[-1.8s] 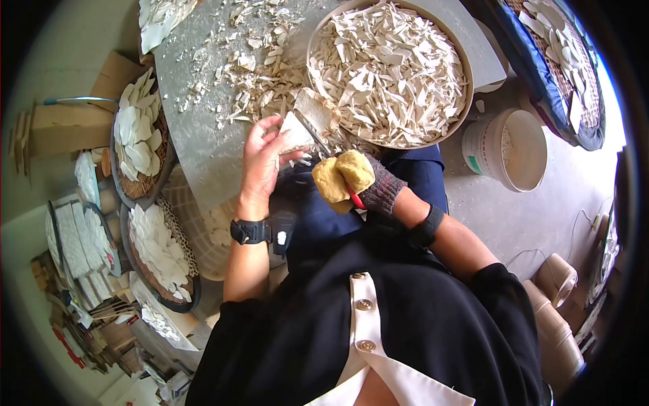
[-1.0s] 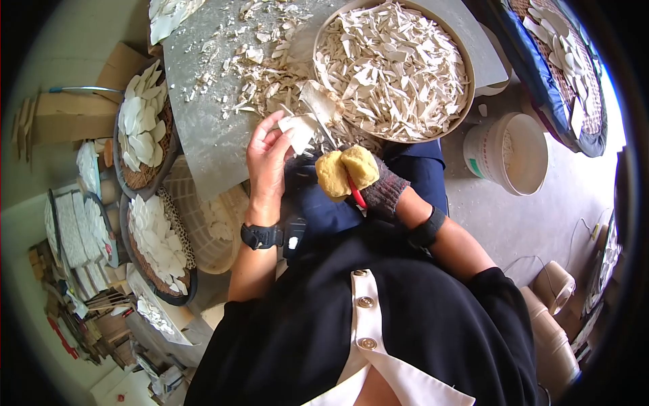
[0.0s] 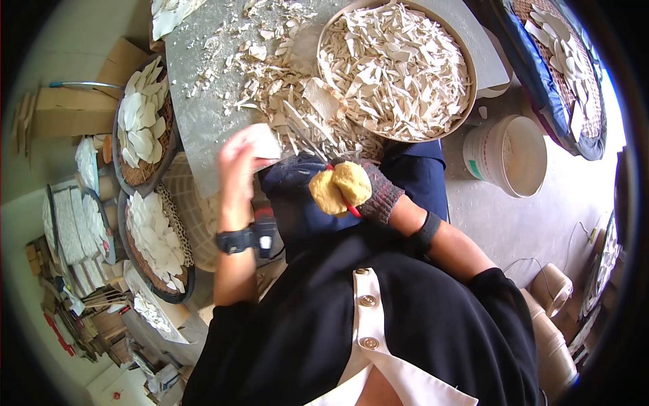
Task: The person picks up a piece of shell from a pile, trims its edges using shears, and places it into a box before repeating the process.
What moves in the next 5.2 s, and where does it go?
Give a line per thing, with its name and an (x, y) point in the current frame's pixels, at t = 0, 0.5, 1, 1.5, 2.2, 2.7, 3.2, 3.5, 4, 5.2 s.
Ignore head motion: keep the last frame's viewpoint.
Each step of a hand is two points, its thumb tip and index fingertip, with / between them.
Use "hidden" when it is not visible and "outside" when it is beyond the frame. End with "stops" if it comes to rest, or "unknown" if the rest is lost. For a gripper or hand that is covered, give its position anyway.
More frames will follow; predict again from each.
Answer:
shears with yellow padded handles: (331, 168) (327, 212) (327, 225) (306, 242) (437, 169) (398, 165) (369, 164) (367, 174) (358, 179) (393, 152)
brown-edged shell offcut: (322, 98) (314, 90) (232, 186) hidden hidden hidden hidden hidden hidden hidden
broad white shell slice: hidden hidden hidden hidden hidden outside outside outside outside (308, 83)
left hand: (253, 142)/(255, 128) (331, 102)/(299, 77) (219, 196)/(221, 190) (227, 308)/(229, 303) outside (298, 110)/(309, 97) (284, 48)/(281, 40) (263, 1)/outside outside (264, 83)/(275, 75)
right hand: (331, 200)/(327, 183) (333, 224)/(324, 207) (324, 232)/(322, 227) (308, 239)/(306, 243) (408, 204)/(422, 174) (401, 176)/(387, 166) (365, 180)/(357, 165) (367, 181)/(359, 174) (361, 172)/(351, 162) (400, 165)/(388, 154)

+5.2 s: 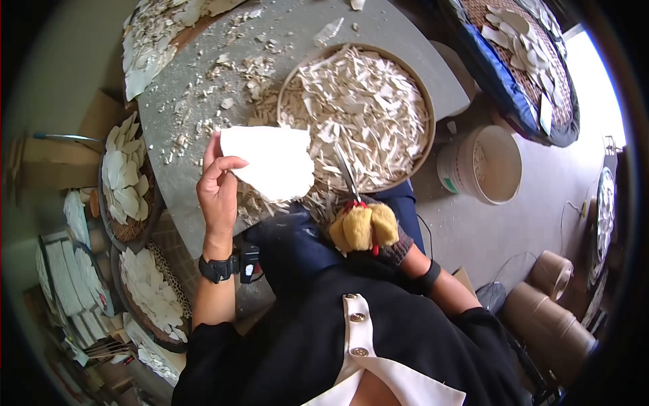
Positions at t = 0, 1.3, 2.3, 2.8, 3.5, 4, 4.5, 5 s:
shears with yellow padded handles: (358, 205) (386, 201) (384, 206) (374, 208) (365, 204) (350, 205) (338, 215) (346, 216)
broad white shell slice: (270, 160) (345, 189) (334, 160) (329, 164) (328, 180) (306, 191) (292, 207) (307, 219)
left hand: (231, 164)/(240, 157) (328, 205)/(309, 171) (323, 176)/(287, 149) (319, 173)/(290, 143) (320, 183)/(298, 151) (309, 200)/(286, 175) (296, 216)/(278, 189) (306, 227)/(294, 191)
right hand: (366, 216)/(354, 209) (376, 222)/(367, 208) (378, 221)/(366, 215) (366, 230)/(357, 223) (355, 232)/(352, 217) (339, 233)/(335, 222) (333, 239)/(326, 230) (339, 241)/(331, 233)

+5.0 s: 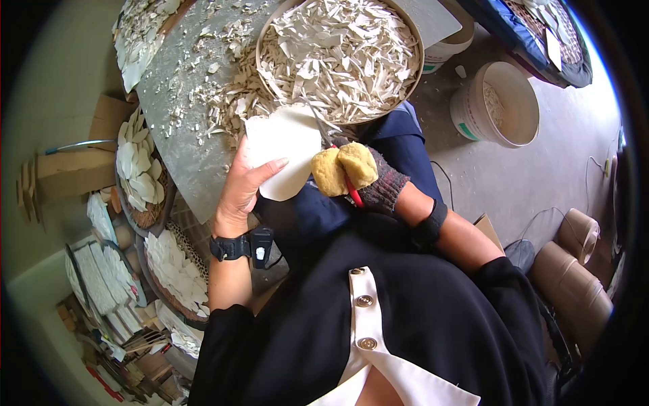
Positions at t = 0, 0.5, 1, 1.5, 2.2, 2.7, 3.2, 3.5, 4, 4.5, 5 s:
shears with yellow padded handles: (335, 149) (337, 148) (335, 148) (348, 134) (362, 135) (357, 135) (360, 138) (359, 134) (349, 153) (339, 159) (319, 168)
broad white shell slice: (283, 150) (268, 127) (265, 129) (280, 119) (280, 112) (257, 88) (271, 93) (302, 123) (129, 151) (125, 161) (125, 161)
left hand: (283, 159)/(271, 126) (254, 138)/(238, 115) (247, 135)/(236, 107) (262, 116)/(256, 88) (272, 95)/(269, 69) (257, 90)/(261, 87) (258, 92)/(256, 81) (271, 113)/(261, 92) (117, 174)/(118, 166) (168, 89)/(168, 83) (177, 96)/(184, 90)
right hand: (330, 178)/(321, 170) (334, 172)/(324, 167) (336, 172)/(323, 162) (356, 150)/(339, 152) (361, 175)/(352, 155) (368, 149)/(351, 149) (361, 167)/(350, 154) (359, 157)/(351, 145) (358, 161)/(345, 159) (342, 168)/(332, 165) (326, 192)/(318, 175)

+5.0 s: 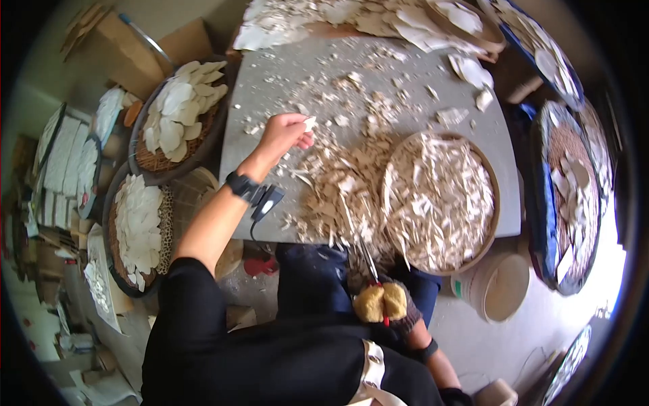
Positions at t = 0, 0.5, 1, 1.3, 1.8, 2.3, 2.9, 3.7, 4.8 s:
shears with yellow padded handles: (377, 284) (377, 268) (371, 275) (369, 283) (372, 287) (386, 280) (394, 277) (380, 279) (375, 303)
tiny white shell chip: (309, 124) (363, 241) (363, 237) (354, 239) hidden hidden hidden hidden hidden
large white shell slice with a straight edge: hidden hidden hidden hidden hidden hidden (435, 42) (389, 85) (277, 93)
oval white shell slice with a brown spot: hidden hidden hidden hidden hidden hidden (426, 24) (379, 54) (328, 138)
left hand: (308, 124)/(314, 122) (363, 244)/(364, 238) (357, 240)/(356, 230) (348, 238)/(349, 231) (216, 176)/(215, 160) (389, 47)/(387, 47) (418, 36)/(416, 41) (355, 70)/(353, 66) (257, 92)/(259, 98)
right hand: (372, 306)/(371, 287) (398, 275)/(375, 267) (361, 292)/(355, 286) (367, 293)/(356, 300) (371, 301)/(359, 298) (385, 299)/(381, 291) (396, 253)/(393, 247) (378, 278)/(374, 269) (379, 305)/(372, 301)

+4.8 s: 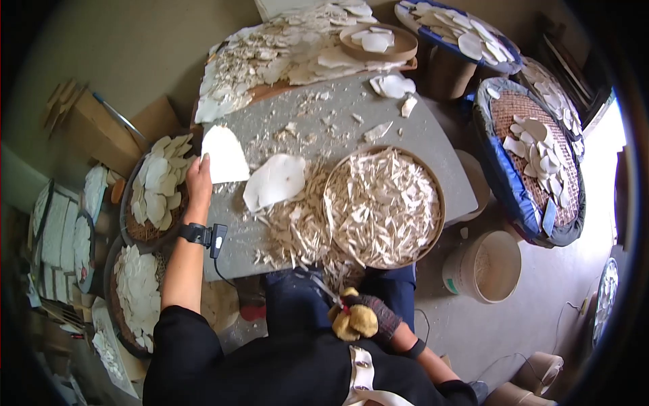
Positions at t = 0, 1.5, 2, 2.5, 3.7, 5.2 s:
shears with yellow padded handles: (343, 306) (373, 278) (372, 281) (369, 279) (325, 271) (334, 272)
large white shell slice with a straight edge: (225, 155) (341, 234) (344, 235) (338, 247) (290, 246) (286, 248)
left hand: (211, 157)/(214, 161) (332, 246)/(316, 212) (335, 248)/(321, 213) (325, 256)/(317, 218) (281, 254)/(267, 231) (273, 251)/(261, 226)
right hand: (347, 306)/(341, 305) (365, 289)/(355, 286) (361, 296)/(357, 288) (371, 286)/(361, 283) (318, 286)/(312, 281) (329, 283)/(318, 284)

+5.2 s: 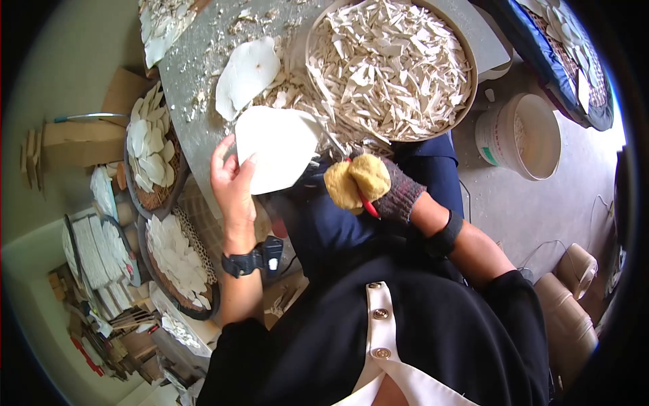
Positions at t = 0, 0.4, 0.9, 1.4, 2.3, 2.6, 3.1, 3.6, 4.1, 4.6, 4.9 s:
shears with yellow padded handles: (349, 161) (368, 149) (391, 152) (400, 152) (433, 166) (421, 178) (418, 181) (380, 198) (372, 200) (377, 184) (394, 164)
large white shell slice with a straight edge: (276, 148) (298, 119) (329, 109) (344, 118) (349, 142) (362, 162) hidden hidden hidden hidden hidden
oval white shell slice with a brown spot: (247, 76) (247, 76) (247, 76) (247, 76) (247, 76) (247, 76) (247, 76) (247, 76) (245, 70) (237, 79) (309, 111)
left hand: (258, 159)/(235, 134) (279, 125)/(266, 94) (312, 108)/(304, 78) (329, 116)/(324, 84) (333, 127)/(331, 97) (369, 114)/(384, 87) outside (221, 127)/(222, 119) (247, 92)/(243, 63) (221, 94)/(225, 83) (309, 130)/(281, 105)
right hand: (346, 178)/(333, 183) (365, 166)/(352, 170) (384, 173)/(377, 168) (393, 176)/(384, 167) (428, 193)/(427, 190) (418, 201)/(416, 198) (415, 211)/(407, 195) (382, 215)/(375, 206) (376, 226)/(370, 210) (379, 210)/(372, 193) (401, 173)/(384, 169)

